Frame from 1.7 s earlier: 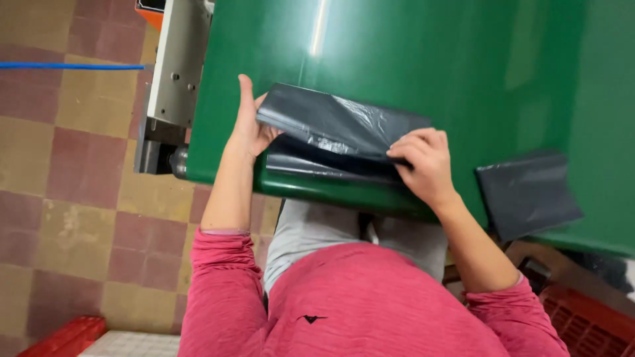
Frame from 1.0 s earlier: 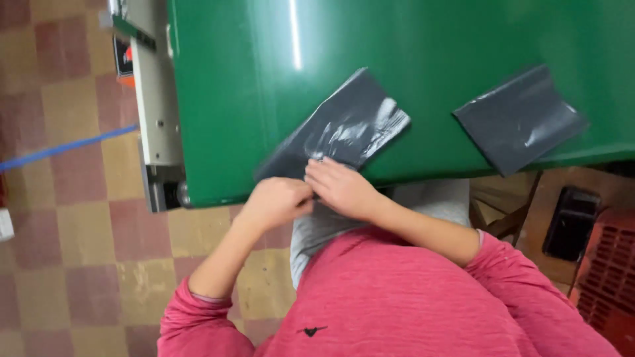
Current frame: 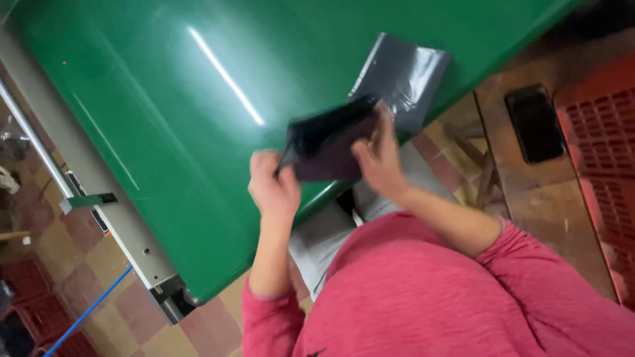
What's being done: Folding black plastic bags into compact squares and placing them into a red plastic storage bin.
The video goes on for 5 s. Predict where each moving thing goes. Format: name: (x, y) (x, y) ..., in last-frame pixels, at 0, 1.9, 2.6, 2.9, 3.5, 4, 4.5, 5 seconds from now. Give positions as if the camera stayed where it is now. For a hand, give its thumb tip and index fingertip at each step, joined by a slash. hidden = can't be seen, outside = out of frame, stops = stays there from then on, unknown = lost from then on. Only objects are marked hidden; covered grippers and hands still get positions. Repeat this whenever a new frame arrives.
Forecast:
black plastic bag: (330, 141) outside hidden hidden hidden hidden hidden hidden
black plastic bag: hidden hidden outside outside outside (386, 26) (403, 30) (364, 95)
right hand: (356, 142)/(377, 107) outside unknown

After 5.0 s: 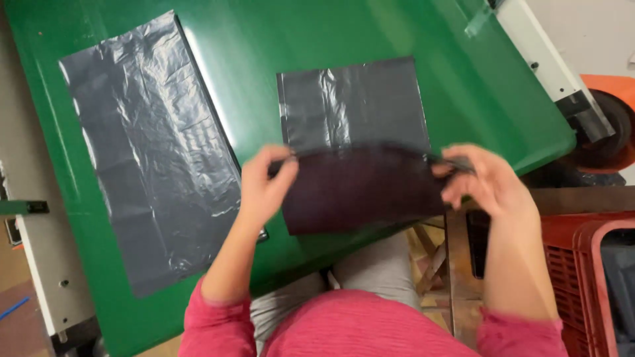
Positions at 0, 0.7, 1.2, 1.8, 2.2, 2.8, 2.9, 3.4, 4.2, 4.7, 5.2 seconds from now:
black plastic bag: (355, 154) (358, 122) (367, 141) (379, 170) (393, 178) (349, 178) stops
black plastic bag: (157, 154) (157, 154) (157, 154) (157, 154) (157, 154) (164, 174) (154, 173) (134, 176) (220, 170) (225, 165) (207, 185)
left hand: (295, 163)/(290, 157) (306, 80)/(290, 68) (263, 119)/(305, 122) (335, 210)/(329, 206) (358, 158)/(348, 173) (216, 264)/(176, 236) (210, 269)/(175, 244) (185, 276)/(170, 270) (112, 158)/(106, 153) (138, 159)/(157, 158) (119, 238)/(103, 215)
right hand: (476, 151)/(450, 155) (382, 77)/(386, 57) (425, 152)/(420, 147) (353, 221)/(345, 195) (406, 195)/(399, 184) (262, 232)/(257, 201) (232, 234)/(226, 198) (191, 260)/(168, 252) (226, 128)/(226, 110) (220, 122)/(219, 109) (240, 202)/(220, 194)

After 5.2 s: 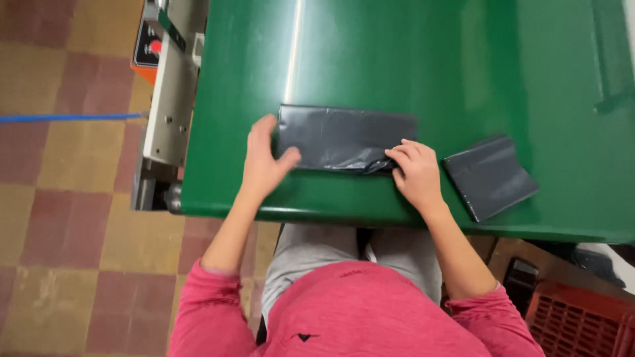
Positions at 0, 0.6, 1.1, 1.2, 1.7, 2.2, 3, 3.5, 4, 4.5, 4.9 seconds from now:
black plastic bag: (345, 140) (365, 180) (362, 167) (363, 174) (464, 193) (411, 191) outside hidden hidden hidden hidden
black plastic bag: hidden hidden hidden hidden hidden hidden hidden outside (545, 228) (511, 197) (485, 188)
left hand: (289, 149)/(279, 123) (340, 161)/(341, 185) (367, 148)/(351, 138) (376, 164)/(367, 155) (506, 179)/(493, 161) (509, 226)/(518, 212) (520, 312)/(535, 301) (521, 309)/(549, 291) (511, 313)/(533, 312) (479, 163)/(470, 155) (453, 140)/(445, 135)
right hand: (397, 167)/(388, 151) (356, 227)/(350, 218) (390, 184)/(381, 179) (398, 196)/(391, 191) (536, 216)/(574, 210) (560, 250)/(609, 226) outside unknown

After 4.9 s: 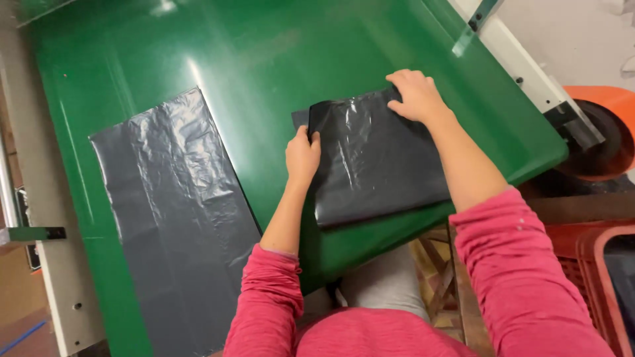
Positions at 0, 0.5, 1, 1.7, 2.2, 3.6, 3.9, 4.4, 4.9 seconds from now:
black plastic bag: (377, 159) (369, 158) (376, 178) (402, 180) (415, 171) (393, 171) stops
black plastic bag: (174, 223) (174, 223) (174, 223) (174, 223) (174, 223) (217, 194) (217, 196) (204, 221) (226, 235)
left hand: (316, 133)/(309, 130) (303, 149)/(333, 146) (334, 227)/(312, 198) (369, 163)/(356, 180) (366, 179)/(357, 172) (123, 177)/(116, 175) (137, 193)/(110, 185) (77, 247)/(130, 223) (189, 311)/(181, 307)
right hand: (392, 104)/(393, 77) (398, 114)/(396, 106) (429, 206)/(422, 201) (420, 214)/(414, 203) (365, 201)/(363, 181) (207, 140)/(205, 131) (212, 147)/(208, 136) (229, 241)/(214, 243) (208, 310)/(184, 295)

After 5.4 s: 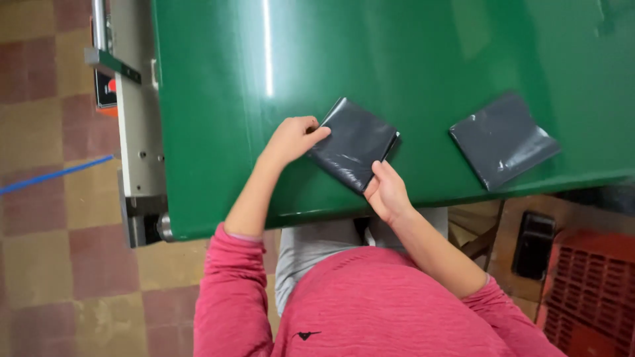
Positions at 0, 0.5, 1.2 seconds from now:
black plastic bag: (353, 144) (481, 145) (534, 125)
left hand: (327, 128)/(319, 138) (446, 129)/(439, 118) (517, 110)/(508, 90)
right hand: (375, 161)/(365, 156) (490, 159)/(524, 141) (546, 139)/(591, 118)

